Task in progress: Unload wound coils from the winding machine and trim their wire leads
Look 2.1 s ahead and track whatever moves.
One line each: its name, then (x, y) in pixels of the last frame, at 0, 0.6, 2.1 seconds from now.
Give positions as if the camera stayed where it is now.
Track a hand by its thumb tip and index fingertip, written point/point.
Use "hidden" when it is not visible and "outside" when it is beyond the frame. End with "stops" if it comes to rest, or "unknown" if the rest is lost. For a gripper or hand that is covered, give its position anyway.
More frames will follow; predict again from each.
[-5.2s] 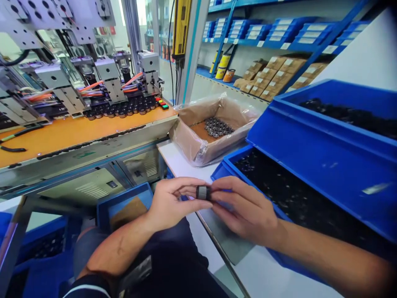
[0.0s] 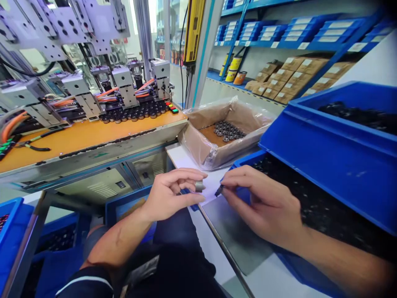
grey metal stator core: (199, 187) (214, 202) (215, 202)
black plastic end cap: (219, 190) (225, 206) (222, 203)
left hand: (206, 199)/(206, 181) (222, 222)/(218, 198) (227, 226)/(219, 194)
right hand: (225, 187)/(222, 187) (230, 204)/(227, 202) (227, 206)/(221, 202)

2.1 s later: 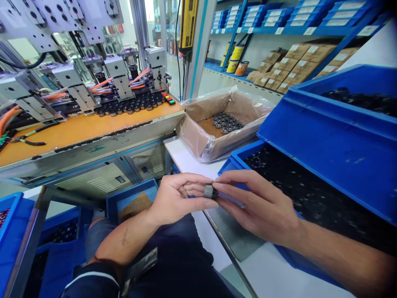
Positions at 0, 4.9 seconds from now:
grey metal stator core: (208, 191) outside
left hand: (219, 214)/(212, 183) outside

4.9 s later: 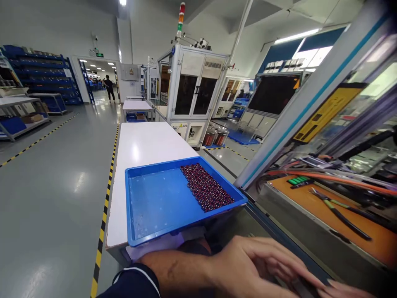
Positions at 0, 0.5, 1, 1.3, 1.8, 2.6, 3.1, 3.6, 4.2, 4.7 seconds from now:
grey metal stator core: (306, 289) outside hidden outside hidden hidden hidden hidden hidden hidden
black-handled cutting pliers: (334, 205) (334, 205) (334, 205) (334, 205) (334, 205) (358, 220) outside outside outside outside
left hand: outside/(323, 280) outside (325, 279)/(306, 251) (321, 292)/(305, 273) (376, 282)/(356, 281) outside/(387, 218) outside (387, 212)/(363, 214) (348, 210)/(338, 214) (354, 212)/(345, 214)

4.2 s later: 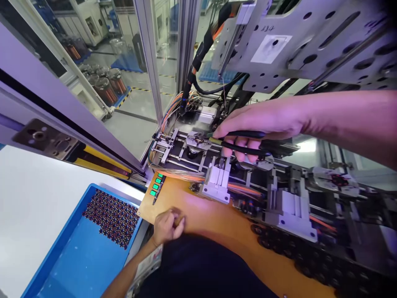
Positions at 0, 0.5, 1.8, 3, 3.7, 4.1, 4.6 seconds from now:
black-handled cutting pliers: (228, 142) (226, 143) (317, 160) outside outside outside outside
left hand: (182, 219)/(180, 221) (183, 219)/(183, 218) (185, 217)/(183, 216) (182, 213)/(179, 211) (185, 214)/(181, 206) stops
right hand: (208, 136)/(224, 148) (207, 136)/(224, 149) (293, 152)/(312, 173) outside outside outside outside

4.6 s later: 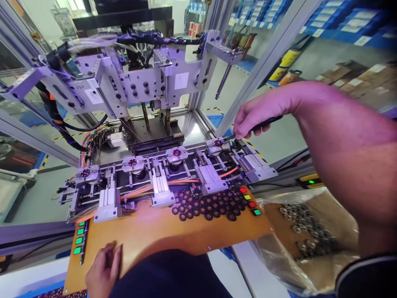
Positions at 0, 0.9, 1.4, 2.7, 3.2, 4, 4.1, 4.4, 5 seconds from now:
black-handled cutting pliers: (243, 132) (244, 132) (154, 238) stops
copper-wound stator coil: (86, 173) (86, 173) (86, 173) (94, 180) (60, 208) (115, 243) stops
copper-wound stator coil: (133, 162) (133, 162) (133, 162) (134, 166) (131, 190) (123, 238) stops
copper-wound stator coil: (177, 152) (177, 152) (177, 152) (177, 152) (177, 152) (177, 152) (177, 152) (177, 153) (121, 235)
copper-wound stator coil: (218, 143) (218, 143) (218, 143) (218, 143) (218, 143) (218, 143) (218, 143) (218, 143) (218, 167)
left hand: (120, 250)/(114, 245) (121, 248)/(114, 244) (140, 252)/(143, 247) (92, 186)/(92, 179) (63, 222)/(69, 213) (157, 184)/(157, 170) (169, 169)/(169, 155) (177, 163)/(178, 157) (118, 251)/(127, 244)
right hand: (232, 137)/(245, 138) (233, 129)/(238, 132) (150, 244)/(154, 249) (133, 178)/(132, 172) (129, 205)/(131, 204) (217, 152)/(214, 146) (219, 150)/(215, 143) (219, 154)/(214, 146) (220, 175)/(218, 173)

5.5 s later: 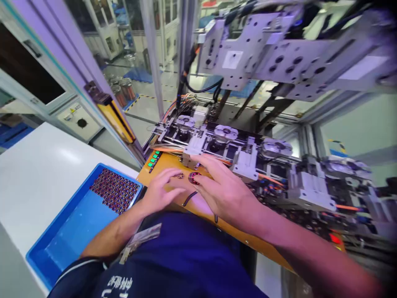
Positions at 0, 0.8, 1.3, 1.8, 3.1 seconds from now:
copper-wound stator coil: (180, 175) (171, 178) (165, 180) stops
copper-wound stator coil: (194, 177) (177, 201) (183, 204) (186, 203) (172, 181)
left hand: (183, 190)/(181, 173) (179, 217)/(182, 193) (186, 227)/(191, 197) (189, 213)/(185, 184) (176, 186)/(172, 177)
right hand: (199, 182)/(192, 181) (204, 192)/(197, 186) (200, 204)/(194, 204) (203, 213)/(197, 216) (247, 223)/(247, 220)

